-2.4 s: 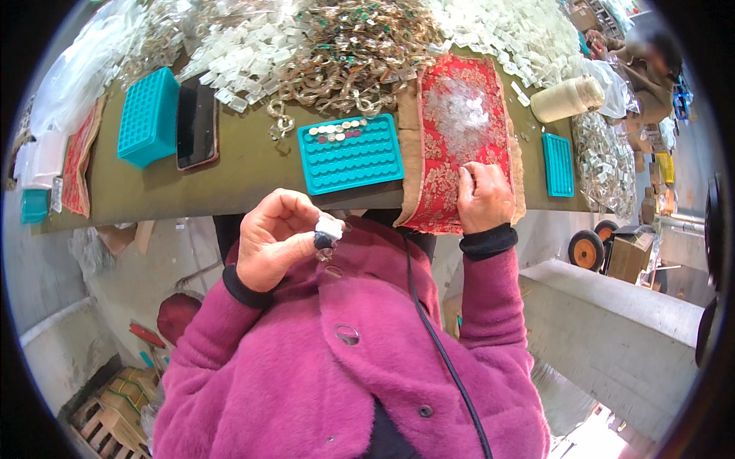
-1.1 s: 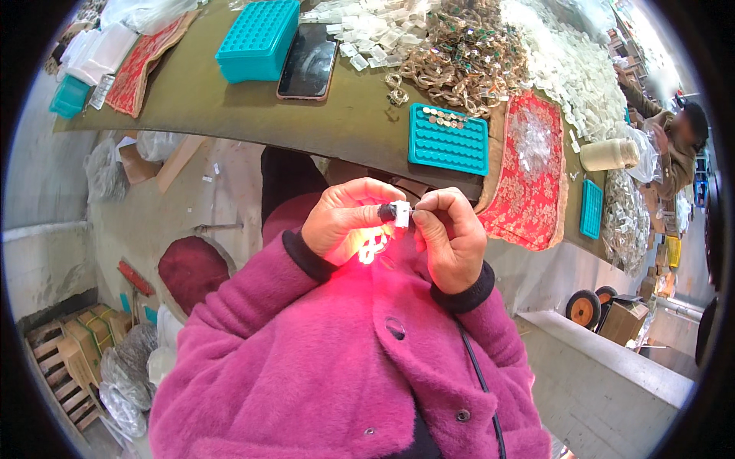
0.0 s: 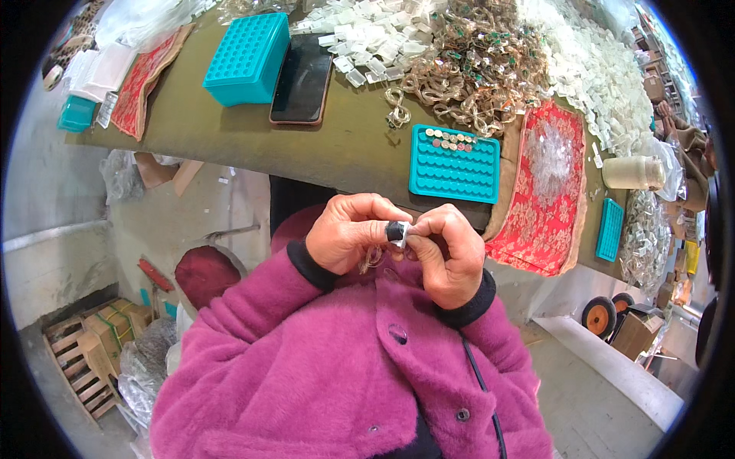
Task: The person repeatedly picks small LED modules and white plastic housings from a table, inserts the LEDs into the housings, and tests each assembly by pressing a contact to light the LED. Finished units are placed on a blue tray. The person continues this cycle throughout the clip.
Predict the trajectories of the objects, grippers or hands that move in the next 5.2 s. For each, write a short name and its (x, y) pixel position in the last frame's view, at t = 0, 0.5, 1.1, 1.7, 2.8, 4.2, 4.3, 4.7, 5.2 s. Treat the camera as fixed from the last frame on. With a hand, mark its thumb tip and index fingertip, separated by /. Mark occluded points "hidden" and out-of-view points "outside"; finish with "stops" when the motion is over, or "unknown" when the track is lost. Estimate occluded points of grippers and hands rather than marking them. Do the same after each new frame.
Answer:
LED string light with white housing: (400, 235) (416, 231) outside hidden hidden hidden hidden hidden hidden
coiled LED wire with circuit module: (396, 109) (396, 109) (396, 109) (394, 108) (411, 218) (419, 225) (423, 224) (433, 229) (436, 209)
left hand: (390, 228)/(403, 220) (408, 228)/(418, 221) outside (384, 129)/(390, 104) (374, 217)/(384, 196) (398, 235)/(408, 215) (399, 235)/(411, 216) (401, 224)/(416, 216) (393, 171)/(411, 149)
right hand: (413, 232)/(419, 232) (428, 234)/(432, 233) (495, 206)/(496, 200) (478, 220)/(479, 214) (403, 222)/(407, 200) (424, 232)/(426, 219) (424, 229)/(428, 217) (430, 233)/(433, 225) (440, 217)/(444, 205)

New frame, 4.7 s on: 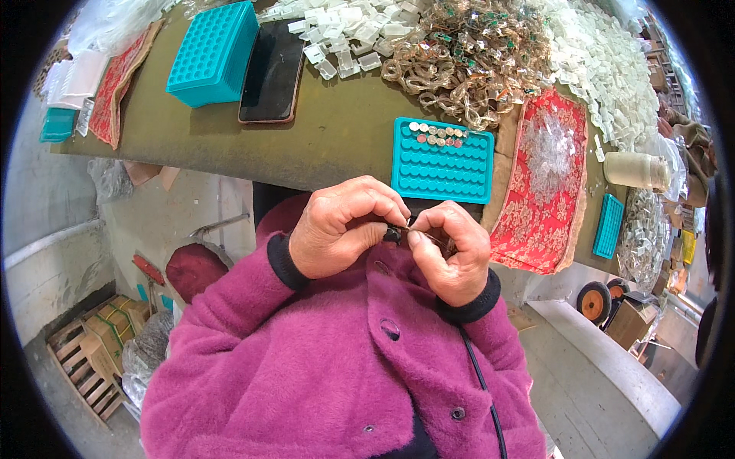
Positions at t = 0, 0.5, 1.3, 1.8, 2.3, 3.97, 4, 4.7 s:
coiled LED wire with circuit module: (418, 233) (421, 208) (426, 216) (418, 215) (399, 224) (394, 239) stops
white hinged plastic housing: (370, 61) (370, 61) (370, 94) (381, 195) (381, 211) (381, 231) stops
left hand: (383, 228)/(399, 221) (373, 171)/(393, 147) (357, 101)/(364, 90) (372, 200)/(386, 179) (382, 220)/(389, 194) (377, 238)/(387, 215) stops
right hand: (416, 235)/(419, 229) (426, 220)/(430, 208) (431, 225)/(435, 213) (428, 227)/(432, 217) (408, 224)/(415, 210) (413, 233)/(417, 233) stops

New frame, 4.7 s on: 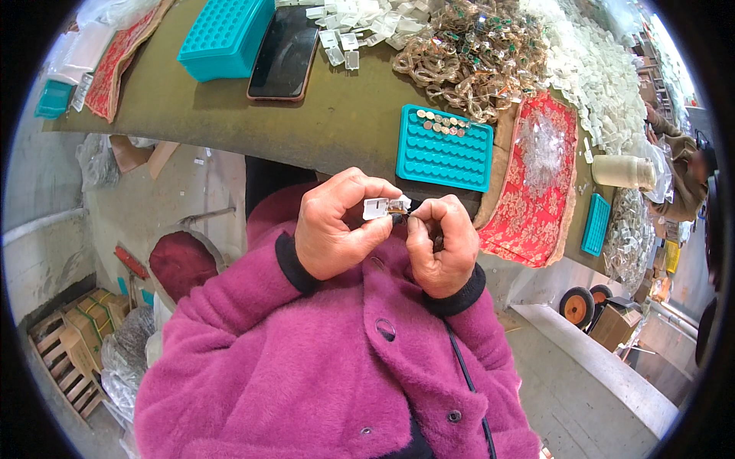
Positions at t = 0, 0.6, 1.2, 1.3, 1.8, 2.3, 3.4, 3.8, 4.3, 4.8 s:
coiled LED wire with circuit module: (404, 211) (404, 210) (403, 211) (403, 212) (404, 207) (430, 199) (412, 189) (410, 197) (408, 207) (405, 209)
white hinged plastic housing: (386, 208) (387, 208) (390, 210) (392, 213) (388, 199) (371, 180) (407, 170) (424, 194) (409, 194) (409, 197)
silver button cell batteries: hidden hidden hidden hidden hidden (462, 128) (445, 173) (427, 187) (405, 204) (402, 208)
left hand: (383, 218)/(393, 195) (382, 215)/(393, 194) (382, 216)/(395, 197) (382, 216)/(396, 199) (381, 207)/(400, 189) (373, 186)/(388, 174) (406, 202)/(419, 170) (404, 211)/(423, 185) (405, 220)/(418, 194) (400, 223)/(417, 197)
right hand: (414, 217)/(418, 215) (411, 215)/(420, 208) (410, 215)/(417, 213) (409, 213)/(419, 210) (421, 207)/(415, 215) (450, 190)/(460, 167) (446, 185)/(450, 168) (421, 206)/(426, 204) (429, 214)/(432, 200) (419, 218)/(420, 206)

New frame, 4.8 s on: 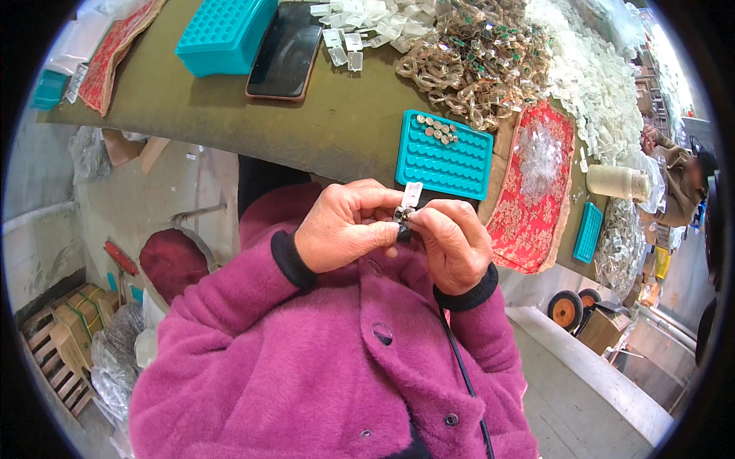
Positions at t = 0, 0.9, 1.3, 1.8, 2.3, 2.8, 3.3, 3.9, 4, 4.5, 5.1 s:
coiled LED wire with circuit module: (403, 216) (399, 204) (401, 192) (393, 222) (407, 252) hidden hidden hidden hidden (431, 262) (396, 239)
white hinged plastic housing: (408, 203) (392, 170) (398, 178) (397, 210) (396, 236) (394, 251) (387, 263) (397, 262) (397, 262) (393, 243) (394, 211)
silver button cell battery: hidden (459, 144) (406, 197) hidden hidden hidden hidden hidden hidden hidden hidden
left hand: (398, 229)/(415, 204) (389, 185)/(404, 173) (393, 202)/(403, 173) (382, 229)/(405, 214) (399, 256)/(409, 235) (387, 263)/(400, 233) (371, 266)/(390, 257) (391, 270)/(404, 256) (386, 264)/(403, 254) (387, 256)/(395, 234) (381, 215)/(390, 198)
right hand: (416, 225)/(419, 213) (462, 154)/(465, 152) (412, 202)/(409, 206) (407, 226)/(407, 239) (422, 242)/(415, 235) (406, 266)/(394, 266) (398, 265)/(390, 270) (402, 266)/(401, 276) (401, 265)/(402, 274) (463, 240)/(467, 231) (524, 206)/(525, 199)

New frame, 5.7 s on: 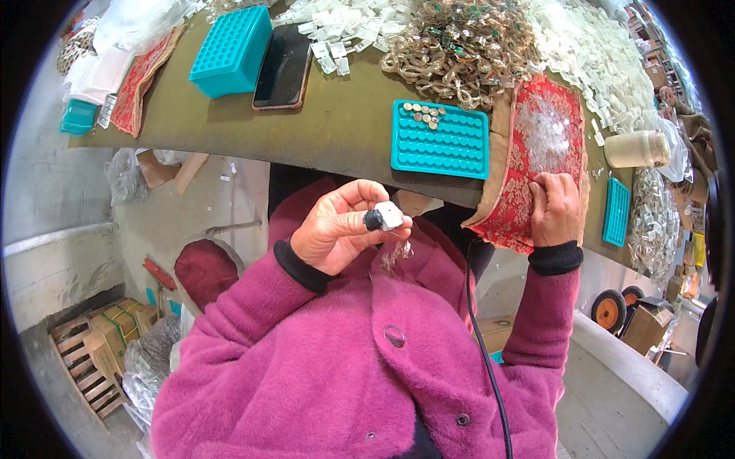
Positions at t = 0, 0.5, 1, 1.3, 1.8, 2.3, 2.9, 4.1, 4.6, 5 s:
coiled LED wire with circuit module: (396, 251) (391, 276) (406, 263) (408, 247) (436, 236) (416, 229) (409, 254) hidden hidden hidden
white hinged plastic housing: (389, 215) (420, 234) (437, 232) (444, 220) (466, 214) (430, 169) (394, 225) hidden hidden hidden
left hand: (369, 214)/(384, 194) (398, 231)/(412, 212) (420, 228)/(430, 214) (432, 219)/(437, 206) (457, 203)/(466, 199) (418, 174)/(438, 146) (394, 240)/(398, 210) outside outside outside
right hand: (536, 183)/(539, 183) (475, 226)/(477, 218) (451, 232)/(459, 228) (459, 222)/(465, 216) (477, 210)/(481, 209) (408, 254)/(424, 183) (422, 251)/(414, 235) (472, 195)/(467, 187) (466, 116)/(457, 89) (469, 91)/(469, 82)

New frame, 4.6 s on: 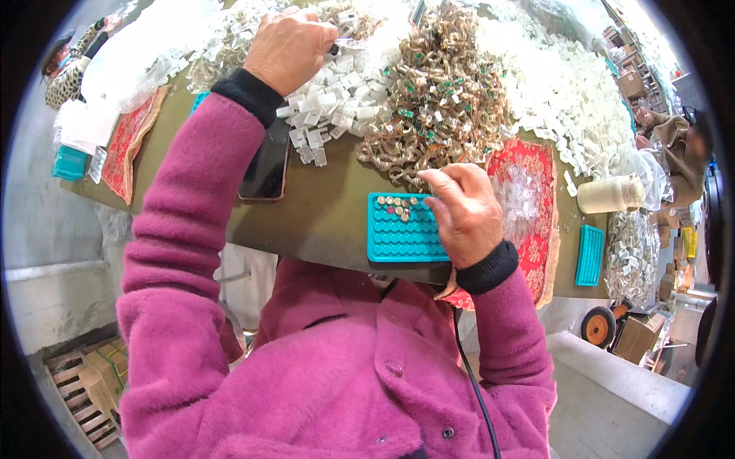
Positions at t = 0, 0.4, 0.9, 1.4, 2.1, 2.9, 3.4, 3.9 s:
coiled LED wire with green circuit module: hidden (436, 178) (462, 179) (445, 182) (423, 211) (377, 272) (375, 284) (375, 278)
left hand: (320, 41)/(321, 36) outside (338, 47)/(344, 33) (428, 157)/(447, 146) (390, 190)/(399, 177) (367, 279)/(370, 264) (362, 296)/(364, 285) (358, 281)/(366, 270)
right hand: (437, 200)/(427, 178) (440, 175)/(440, 168) (480, 171)/(474, 168) (490, 186)/(482, 181) (454, 197)/(471, 164) (387, 275)/(390, 268) (383, 288)/(386, 283) (384, 281)/(389, 274)

